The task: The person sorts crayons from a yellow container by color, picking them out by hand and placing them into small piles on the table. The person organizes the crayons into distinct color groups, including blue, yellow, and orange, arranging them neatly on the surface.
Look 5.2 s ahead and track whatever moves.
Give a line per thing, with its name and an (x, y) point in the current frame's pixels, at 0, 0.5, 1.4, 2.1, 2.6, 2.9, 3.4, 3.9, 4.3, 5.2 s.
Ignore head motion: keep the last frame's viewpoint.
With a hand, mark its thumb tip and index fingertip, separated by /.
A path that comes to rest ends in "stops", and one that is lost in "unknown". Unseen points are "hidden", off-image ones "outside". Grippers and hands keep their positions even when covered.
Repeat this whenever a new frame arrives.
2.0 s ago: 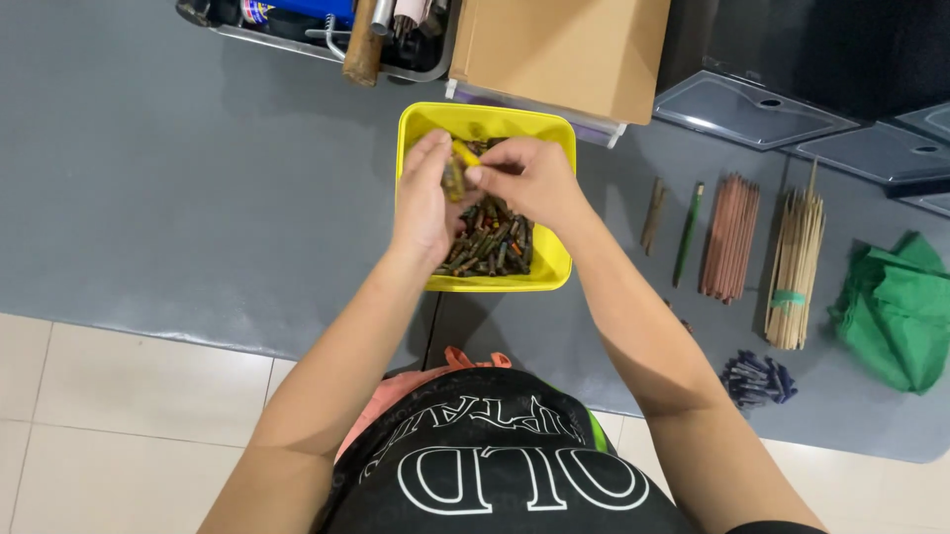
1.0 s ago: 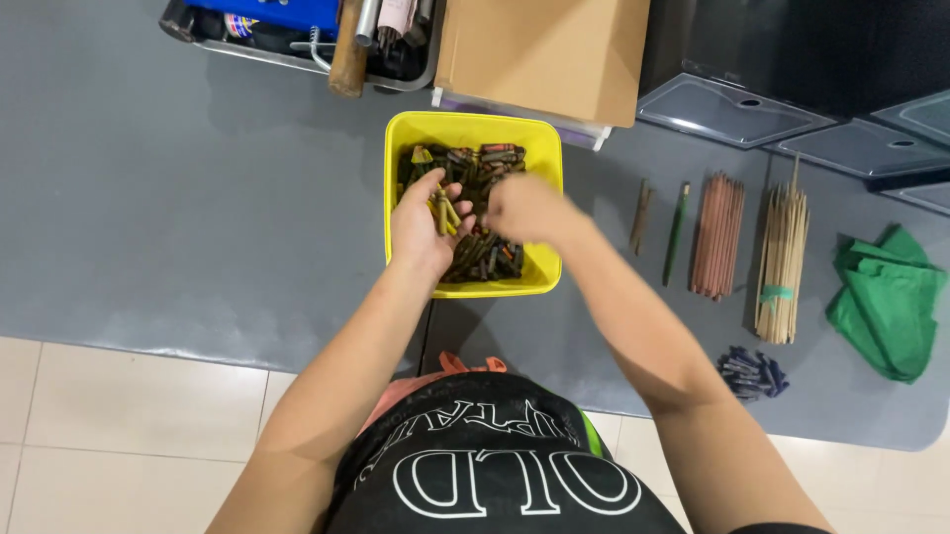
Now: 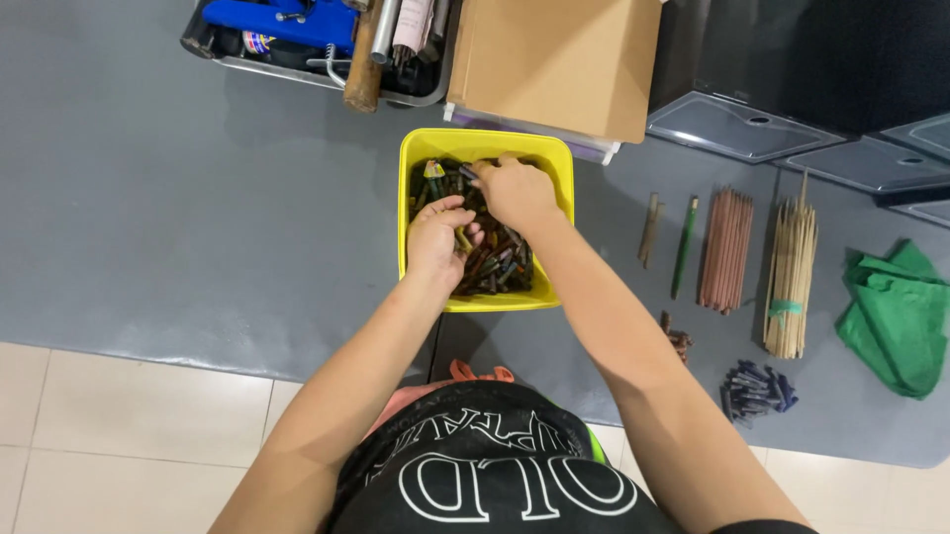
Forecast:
bunch of yellow crayons: (462, 237) (453, 227) (454, 226) (447, 229) (444, 228) (447, 229) (444, 221) (435, 203) (424, 177) (462, 209)
bright yellow crayon: hidden hidden hidden hidden (491, 219) (472, 218) (441, 195) (431, 178) (418, 155) (464, 200)
left hand: (468, 210)/(458, 201) (437, 194)/(457, 196) (427, 186)/(447, 192) (425, 190)/(444, 193) (424, 191)/(443, 195) (439, 193)/(453, 195) (438, 177)/(448, 174) (423, 159)/(439, 157) (413, 133)/(429, 130) (438, 160)/(466, 167)
right hand: (480, 187)/(473, 172) (483, 171)/(482, 149) (500, 202)/(499, 192) (492, 240)/(493, 234) (508, 220)/(496, 213) (486, 231)/(472, 214) (519, 166)/(508, 153) (506, 220)/(497, 215) (471, 192)/(469, 192) (467, 191)/(481, 188)

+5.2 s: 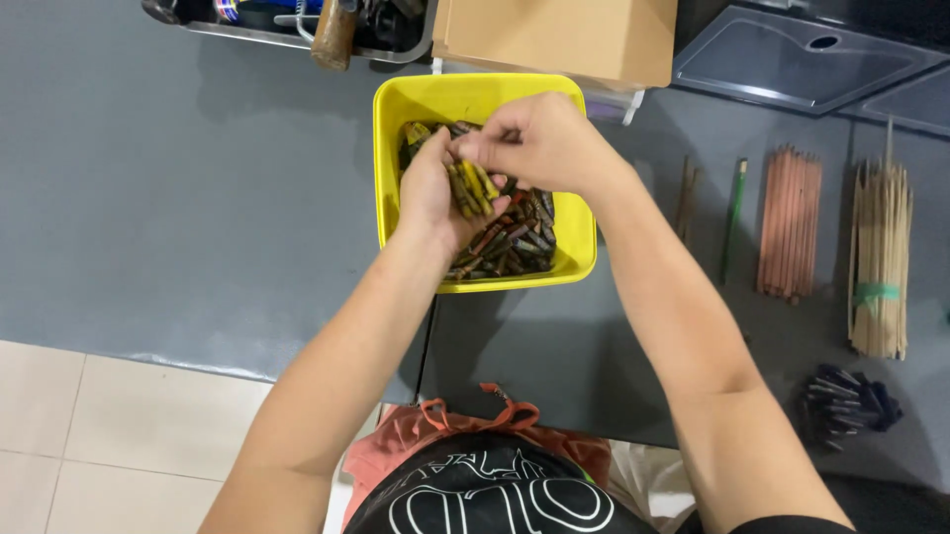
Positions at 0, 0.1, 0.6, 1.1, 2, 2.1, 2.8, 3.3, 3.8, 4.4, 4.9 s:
bunch of yellow crayons: (471, 188) (465, 190) (444, 190) (444, 192) (449, 190) (447, 188) (451, 208) (454, 225) (458, 231) (460, 233) (456, 242)
bright yellow crayon: (472, 178) (461, 173) (433, 172) (431, 174) hidden hidden hidden hidden hidden hidden hidden
left hand: (441, 132)/(472, 140) (449, 142)/(470, 145) (423, 149)/(443, 144) (417, 149)/(443, 147) (437, 145)/(450, 138) (435, 143)/(449, 135) (444, 161)/(455, 159) (458, 181)/(467, 199) (458, 193)/(467, 189) (458, 202)/(466, 201) (453, 200)/(463, 199)
right hand: (470, 159)/(488, 157) (479, 140)/(488, 148) (498, 187)/(499, 189) (481, 201)/(487, 199) (480, 200)/(485, 196) (480, 198)/(488, 194) (478, 218)/(482, 210) (482, 226)/(485, 222) (481, 223)/(483, 216) (482, 232)/(482, 225) (478, 236)/(472, 228)

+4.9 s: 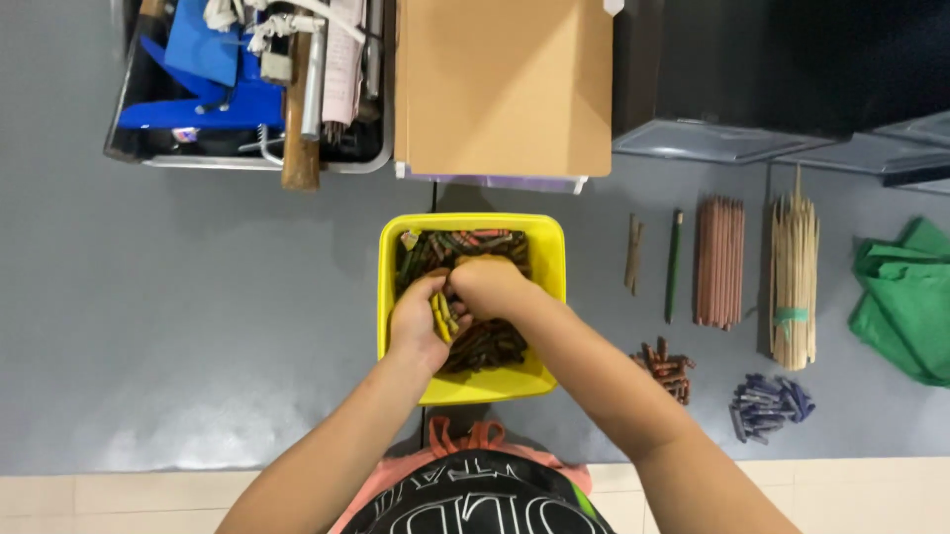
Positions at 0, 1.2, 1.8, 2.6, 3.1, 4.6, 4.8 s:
bunch of yellow crayons: (444, 314) (442, 285) (456, 305) (440, 227) (445, 234) (436, 232) (431, 234)
yellow plastic container of crayons: (472, 307) (472, 307) (472, 307) (484, 285) (489, 289) (486, 305) (486, 305)
left hand: (436, 274)/(446, 271) (437, 269)/(450, 270) (442, 266)/(457, 269) (433, 185)/(450, 181) (441, 197)/(456, 192) (435, 191)/(453, 188) (429, 193)/(444, 190)
right hand: (464, 305)/(457, 297) (437, 312)/(431, 300) (509, 254)/(497, 243) (496, 292)/(492, 285) (434, 296)/(435, 288) (503, 254)/(488, 246) (486, 262)/(472, 257)

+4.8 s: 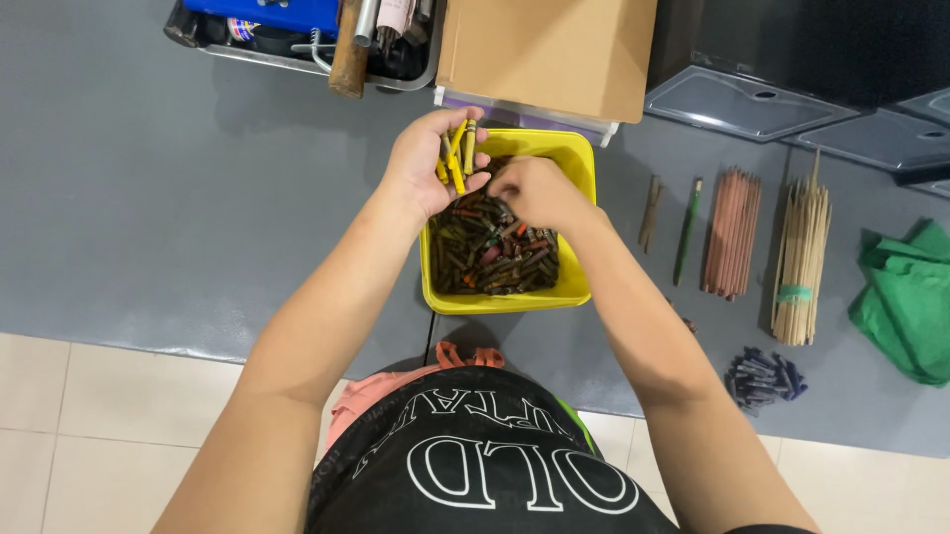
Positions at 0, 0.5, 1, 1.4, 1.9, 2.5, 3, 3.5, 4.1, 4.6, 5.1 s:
bunch of yellow crayons: (456, 156) (453, 161) (481, 198) (477, 203) (473, 201) (476, 198) (472, 199) (476, 199) stops
left hand: (461, 112)/(475, 112) (457, 116)/(472, 118) (486, 154)/(504, 164) (489, 165)/(498, 156) (479, 162)/(489, 157) (477, 156)/(491, 163) (465, 153)/(487, 162) (460, 151)/(489, 162) (488, 166)/(501, 171) (484, 163)/(497, 167) (480, 164)/(492, 169)
right hand: (504, 199)/(490, 193) (441, 229)/(441, 226) (506, 187)/(505, 171) (537, 279)/(514, 284) (509, 267)/(503, 268) (496, 274)/(507, 268) (512, 246)/(511, 230) (490, 274)/(488, 262) (518, 262)/(512, 266) (499, 255)/(506, 255) (491, 245)/(494, 250)

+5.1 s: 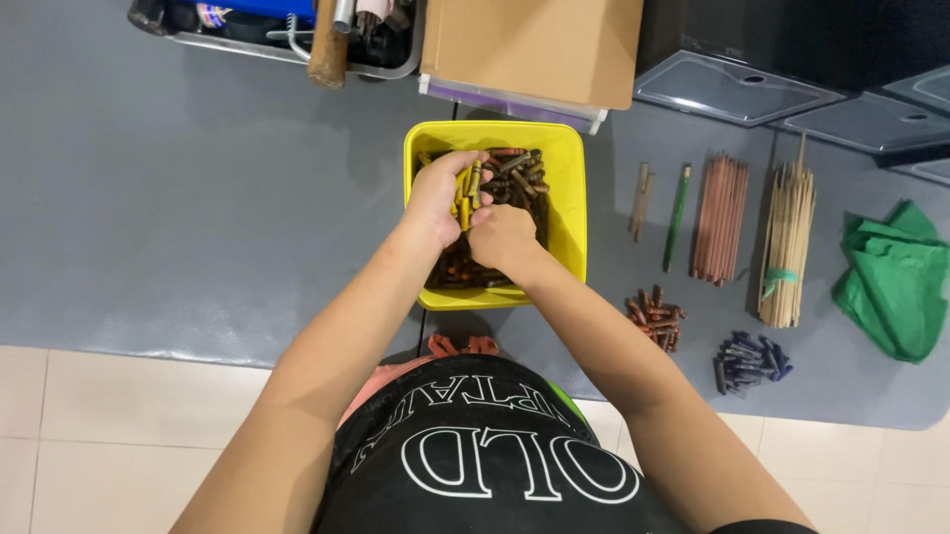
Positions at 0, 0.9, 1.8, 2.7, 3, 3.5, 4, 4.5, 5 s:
left hand: (468, 152)/(481, 157) (453, 143)/(477, 156) (458, 152)/(467, 151) (432, 154)/(459, 159) (451, 157)/(475, 163) (440, 159)/(456, 161) (437, 158)/(458, 162) (442, 153)/(458, 155) (440, 153)/(458, 153)
right hand: (481, 235)/(484, 240) (477, 222)/(483, 223) (477, 210)/(485, 228) (491, 246)/(493, 233) (480, 200)/(481, 190) (489, 204)/(489, 195) (474, 171)/(475, 174) (516, 190)/(526, 178) (515, 154)/(507, 144)

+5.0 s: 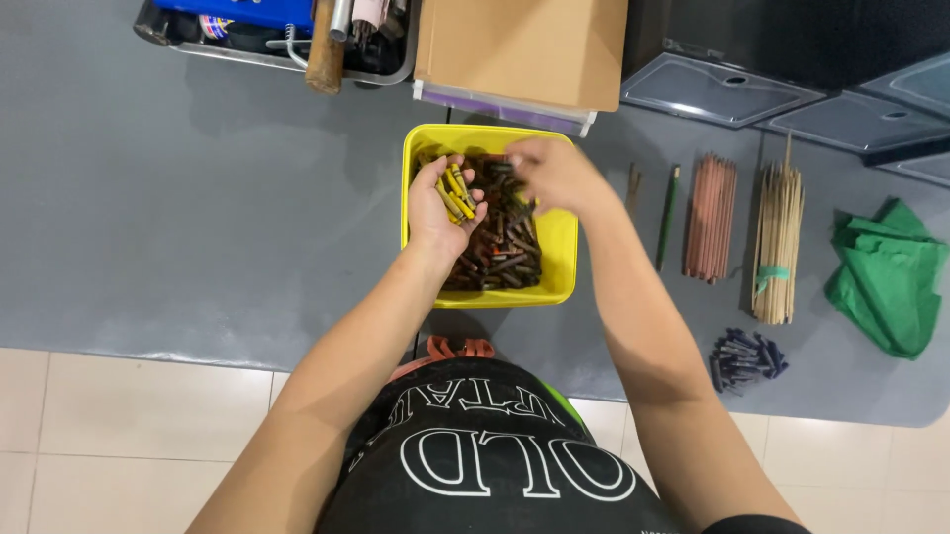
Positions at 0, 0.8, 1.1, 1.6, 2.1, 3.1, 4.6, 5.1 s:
bunch of yellow crayons: (456, 193) (457, 173) (452, 172) (445, 170) (447, 176) (455, 171) (476, 202) (489, 223)
left hand: (441, 162)/(458, 162) (452, 135)/(471, 128) (448, 130)/(468, 122) (448, 128)/(471, 130) (452, 134)/(471, 141) (454, 131)/(478, 137) (478, 166)/(489, 166) (478, 186)/(500, 189)
right hand: (515, 163)/(506, 153) (467, 217)/(466, 186) (489, 293)/(444, 287) (525, 201)/(509, 191) (457, 242)/(451, 216) (487, 192)/(482, 178) (513, 249)/(521, 252) (536, 210)/(529, 201)

